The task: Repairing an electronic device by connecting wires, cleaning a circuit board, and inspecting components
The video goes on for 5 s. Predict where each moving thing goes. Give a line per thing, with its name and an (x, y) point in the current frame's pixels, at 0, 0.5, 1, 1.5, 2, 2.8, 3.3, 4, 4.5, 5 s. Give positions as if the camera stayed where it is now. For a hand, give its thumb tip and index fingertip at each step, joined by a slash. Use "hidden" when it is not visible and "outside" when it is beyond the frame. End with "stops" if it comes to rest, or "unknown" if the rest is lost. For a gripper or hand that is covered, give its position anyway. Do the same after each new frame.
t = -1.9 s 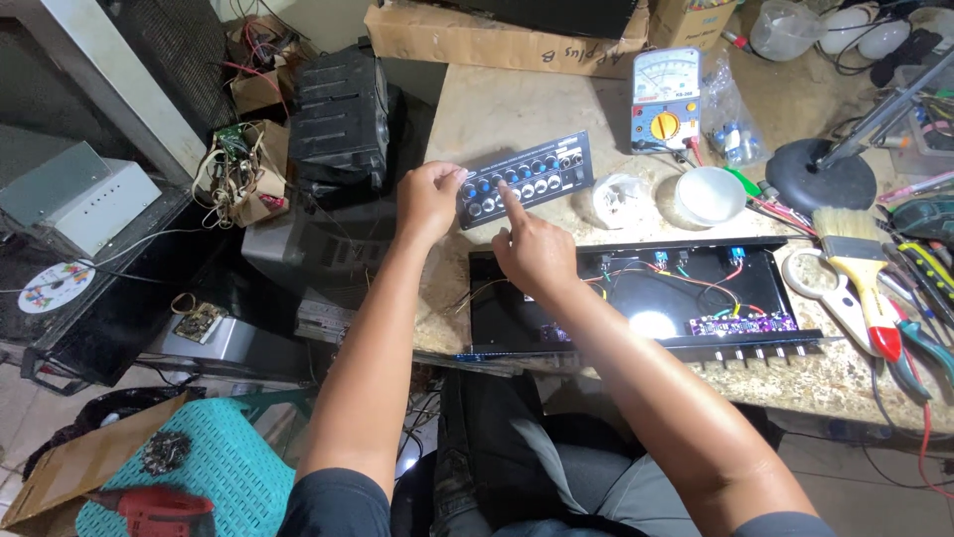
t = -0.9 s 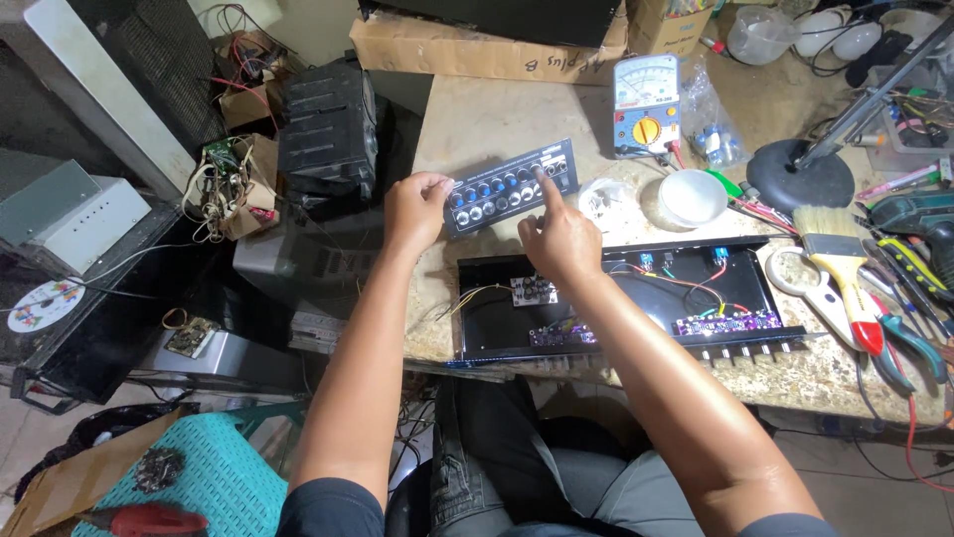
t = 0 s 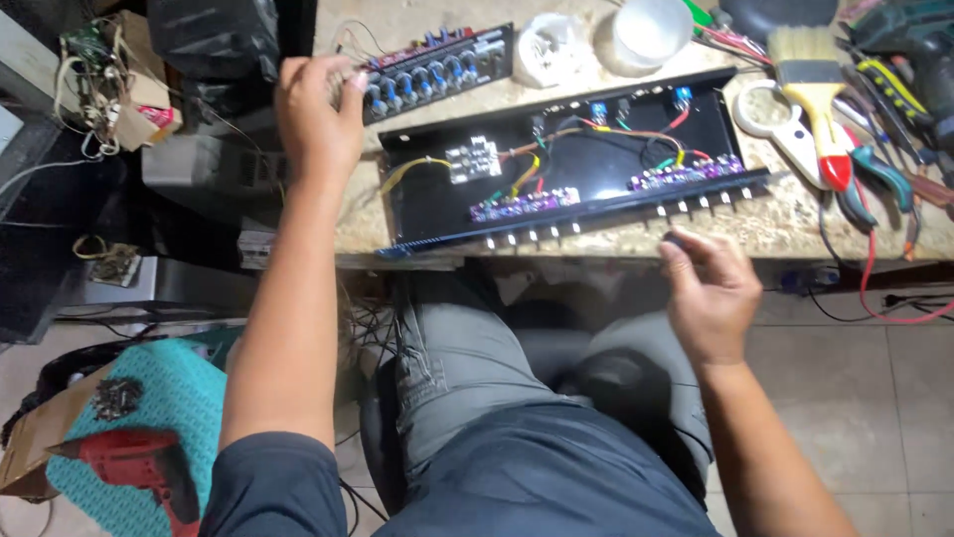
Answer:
small blue knob: (671, 236) (607, 251) (607, 249) (605, 252) (604, 256) (605, 257) (600, 254) (603, 257) (538, 332) (543, 336)
left hand: (361, 80)/(356, 69) (502, 255)/(494, 231) (493, 252)/(482, 231) (496, 254)/(489, 234) (494, 258)/(486, 237) (480, 260)/(465, 228) outside (606, 501)/(619, 441) (539, 345)/(536, 320) (542, 342)/(543, 326)
right hand: (665, 245)/(674, 230) (598, 256)/(612, 246) (600, 254)/(612, 245) (599, 257)/(609, 247) (600, 261)/(608, 252) (601, 262)/(610, 254) (596, 259)/(607, 250) (596, 265)/(606, 257) (543, 326)/(537, 337) (544, 328)/(539, 344)

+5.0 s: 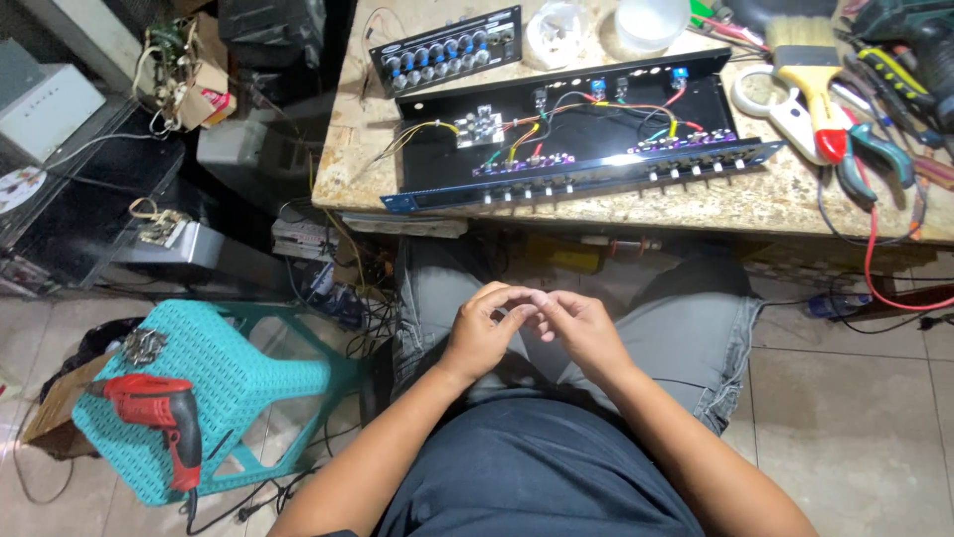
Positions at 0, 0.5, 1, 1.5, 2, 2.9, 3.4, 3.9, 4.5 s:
small blue knob: (535, 301) (751, 205) (804, 120) (700, 203) (777, 184) (778, 175) stops
black metal amplifier chassis: (569, 133) (569, 133) (569, 133) (569, 133) (569, 133) (555, 151) (548, 141) (537, 177) (545, 180)
white magnifying glass: (777, 106) (777, 106) (777, 106) (777, 106) (777, 106) (777, 106) (777, 106) (777, 106) (814, 138)
left hand: (534, 307)/(535, 291) (414, 190)/(396, 172) (382, 127)/(373, 112) (583, 177)/(585, 153) (439, 154)/(425, 132) (358, 231)/(386, 214) (365, 196)/(387, 197) (381, 201)/(391, 206) (380, 199)/(390, 208)
right hand: (537, 295)/(532, 312) (732, 208)/(744, 198) (801, 128)/(807, 117) (701, 204)/(710, 203) (774, 192)/(784, 176) (765, 180)/(763, 173) (767, 189)/(760, 175) (785, 150)/(809, 123) (806, 190)/(843, 147)

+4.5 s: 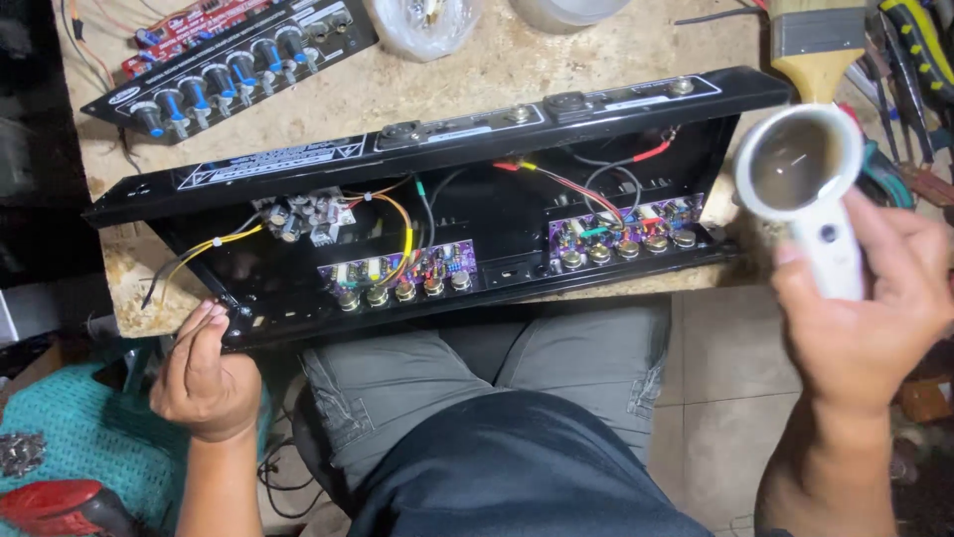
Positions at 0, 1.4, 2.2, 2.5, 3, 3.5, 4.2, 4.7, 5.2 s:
white magnifying glass: (808, 194) (625, 304) (629, 312) (667, 313) (709, 316) (724, 315) (503, 332) (503, 335) (531, 332)
left hand: (203, 323)/(225, 323) (225, 310)/(219, 317) (229, 308)/(220, 318) (227, 311)/(218, 317) (222, 316)/(212, 319) (230, 301)/(213, 317) (204, 304)/(217, 304) stops
right hand: (782, 246)/(841, 192) (628, 340)/(667, 298) (634, 347)/(671, 308) (669, 354)/(714, 312) (706, 364)/(740, 299) (713, 353)/(759, 314) (524, 381)/(550, 327) (526, 384)/(545, 322) (547, 379)/(576, 320)

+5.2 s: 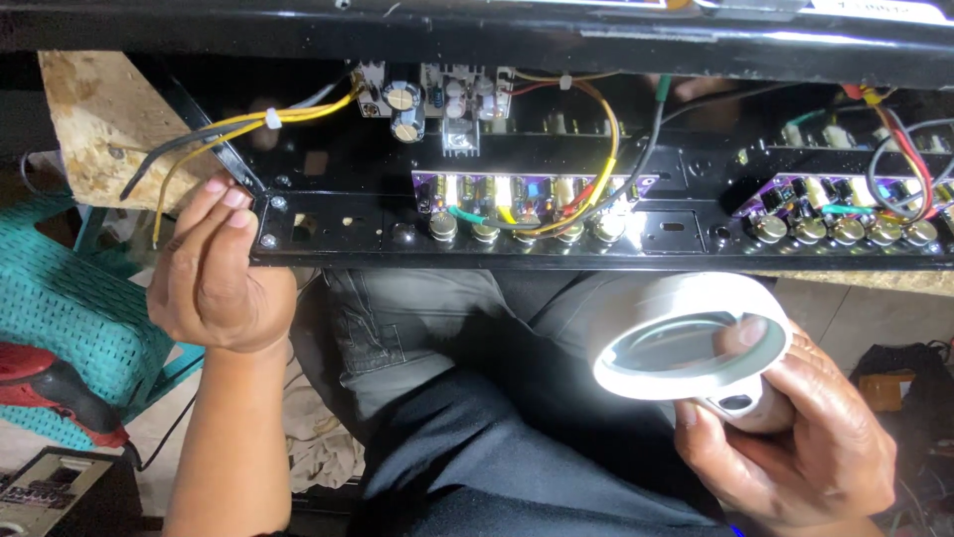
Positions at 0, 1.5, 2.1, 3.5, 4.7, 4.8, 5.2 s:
black metal amplifier chassis: (596, 131) (569, 127) (542, 118) (547, 128) (577, 136) stops
white magnifying glass: (698, 348) (584, 364) (529, 376) (578, 366) (613, 353) (610, 355) (599, 358)
left hand: (237, 217)/(245, 223) (245, 223)/(254, 224) (237, 227)/(250, 228) stops
right hand: (683, 395)/(767, 347) (587, 393)/(623, 353) (542, 412)/(570, 367) (577, 400)/(606, 349) (606, 391)/(630, 370) (604, 393)/(628, 370) (597, 402)/(617, 361)

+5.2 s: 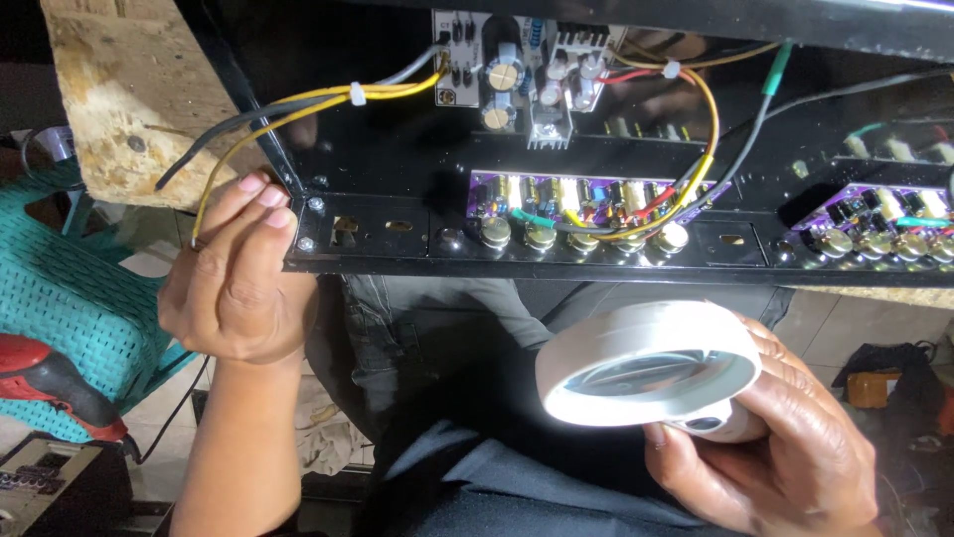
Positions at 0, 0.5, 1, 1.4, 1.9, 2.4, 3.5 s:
black metal amplifier chassis: (653, 131) (662, 126) (689, 131) (722, 131) (766, 134) (726, 123) (705, 262)
white magnifying glass: (656, 371) (636, 364) (574, 359) (567, 354) (575, 394) outside outside
left hand: (277, 224)/(285, 220) (269, 214)/(290, 213) (267, 219)/(295, 211) (261, 228)/(290, 216) (233, 260)/(287, 229) (253, 262)/(303, 236) (590, 327)/(627, 331)
right hand: (654, 419)/(675, 376) (637, 428)/(715, 372) (592, 415)/(649, 362) (590, 416)/(629, 364) (609, 433)/(625, 397) outside outside

